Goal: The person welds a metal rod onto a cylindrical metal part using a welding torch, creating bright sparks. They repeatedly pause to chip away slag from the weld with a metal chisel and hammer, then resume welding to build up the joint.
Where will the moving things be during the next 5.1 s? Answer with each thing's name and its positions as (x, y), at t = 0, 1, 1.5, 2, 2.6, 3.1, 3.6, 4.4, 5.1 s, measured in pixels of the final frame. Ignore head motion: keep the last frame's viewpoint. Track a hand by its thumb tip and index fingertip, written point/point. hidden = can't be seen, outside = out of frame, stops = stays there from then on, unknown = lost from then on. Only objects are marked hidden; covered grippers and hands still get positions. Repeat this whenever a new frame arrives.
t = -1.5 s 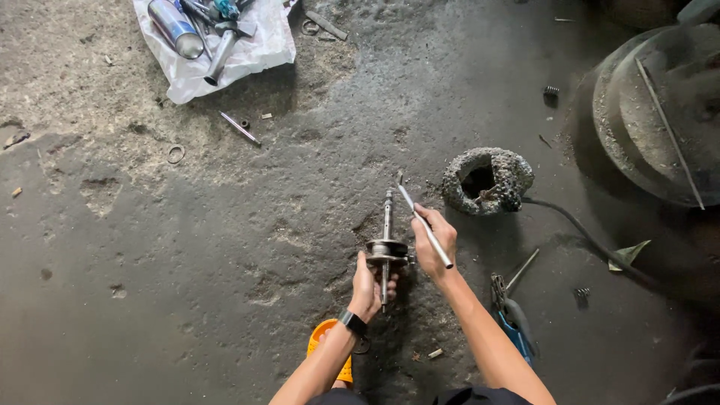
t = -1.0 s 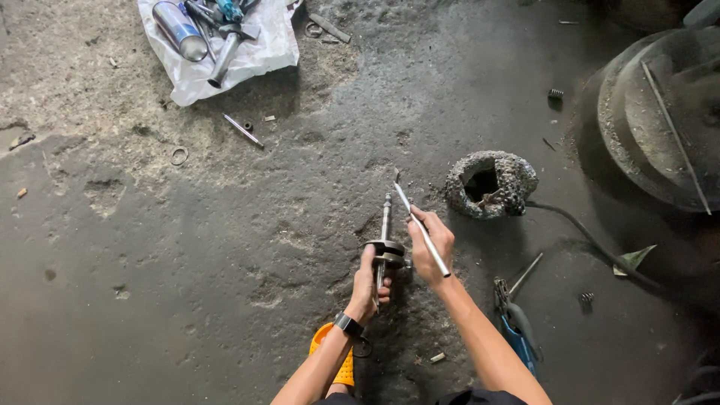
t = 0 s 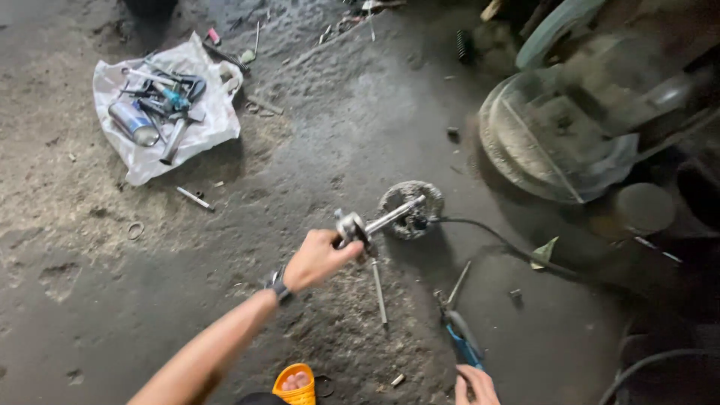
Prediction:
metal crankshaft with connecting rod: (358, 231) (380, 211) stops
blue and black welding electrode holder: (460, 335) (536, 313) (486, 297) stops
left hand: (357, 246)/(350, 251) (371, 210)/(346, 231) (385, 233)/(365, 227) (386, 226)/(362, 234) (379, 215)/(357, 229) (379, 215)/(361, 231) (381, 215)/(370, 227) (381, 215)/(358, 226) (382, 215)/(373, 224)
right hand: (461, 374)/(462, 367) (510, 319)/(534, 312) (467, 296)/(487, 293) (470, 296)/(488, 290) (466, 296)/(484, 290) (464, 293)/(485, 284) (466, 292)/(494, 284) (469, 292)/(485, 287) (469, 290)/(492, 283)

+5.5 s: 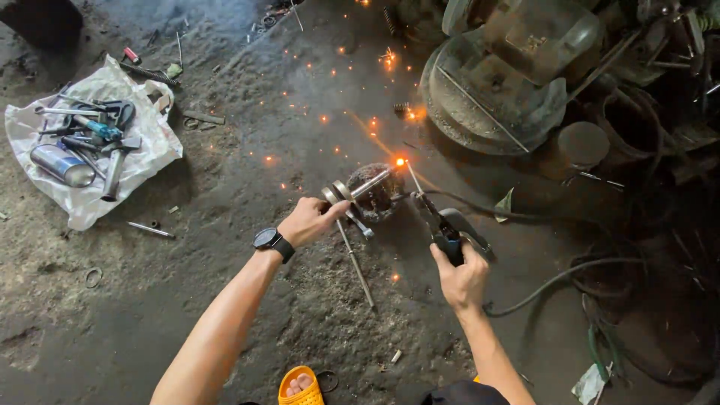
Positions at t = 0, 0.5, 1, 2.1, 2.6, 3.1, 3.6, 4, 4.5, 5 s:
left hand: (345, 205)/(336, 216) (340, 197)/(316, 224) (340, 197)/(333, 222) (328, 186)/(321, 226) (329, 187)/(321, 218) (349, 213)/(337, 226) (338, 196)/(328, 228) (339, 198)/(333, 223) (347, 211)/(329, 227) (335, 193)/(322, 230)

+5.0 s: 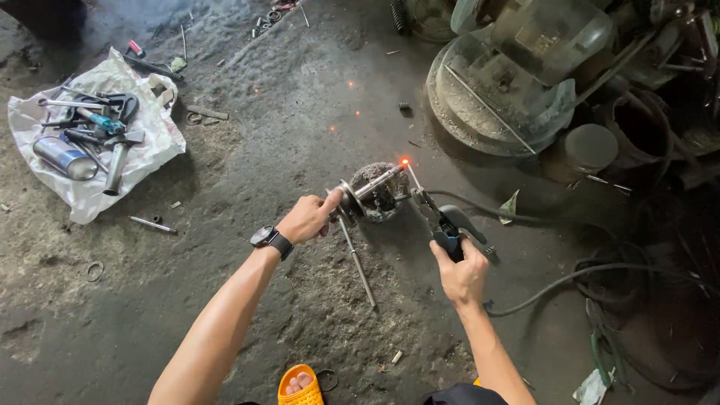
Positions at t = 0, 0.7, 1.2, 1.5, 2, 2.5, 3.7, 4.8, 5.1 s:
blue and black welding electrode holder: (446, 231) (446, 230) (445, 230) (444, 229) (445, 231) (444, 230) (447, 230) (461, 233) (444, 289)
left hand: (338, 192)/(323, 228) (350, 208)/(330, 226) (338, 193)/(323, 229) (338, 190)/(322, 228) (344, 203)/(316, 224) (341, 196)/(328, 221) (349, 208)/(329, 224) (336, 188)/(325, 228) (348, 208)/(340, 220)
right hand: (434, 242)/(445, 238) (435, 241)/(449, 232) (434, 242)/(447, 240) (434, 242)/(445, 241) (433, 241)/(449, 231) (433, 241)/(445, 242) (434, 241)/(447, 232) (448, 245)/(464, 244) (440, 303)/(452, 290)

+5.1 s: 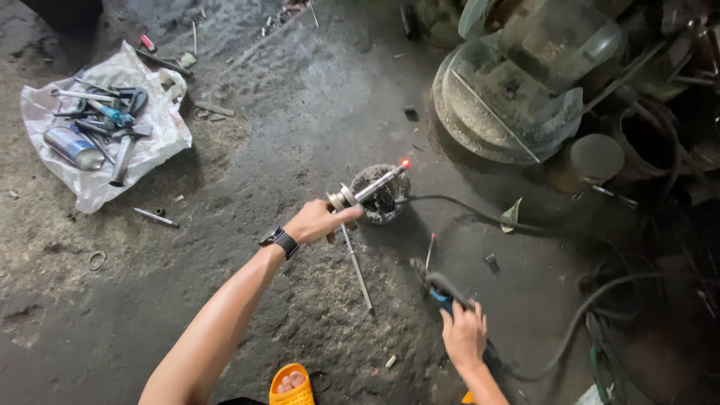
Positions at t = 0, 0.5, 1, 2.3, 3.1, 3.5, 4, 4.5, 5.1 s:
metal crankshaft with connecting rod: (350, 201) (345, 255) (311, 255) (320, 251) (322, 249) (322, 248) (323, 246) (324, 248) (295, 243)
slim metal chipping hammer: (354, 261) (354, 261) (350, 226) (340, 196) (339, 197) (337, 200) (340, 201) (346, 204) (355, 233)
blue and black welding electrode holder: (446, 297) (448, 281) stops
left hand: (356, 212)/(347, 223) (347, 270)/(344, 275) (306, 253)/(318, 273) (298, 250)/(322, 269) (300, 249)/(324, 268) (301, 249)/(325, 267) (307, 243)/(326, 269) (322, 244)/(328, 272) (301, 246)/(292, 270)
right hand: (443, 311)/(455, 300) (391, 295)/(399, 279) (383, 273)/(393, 270) (350, 207)/(346, 201) (345, 206)/(343, 200) (344, 207)/(341, 201) (345, 206)/(342, 201) (346, 205)/(344, 201) (379, 255)/(380, 245)

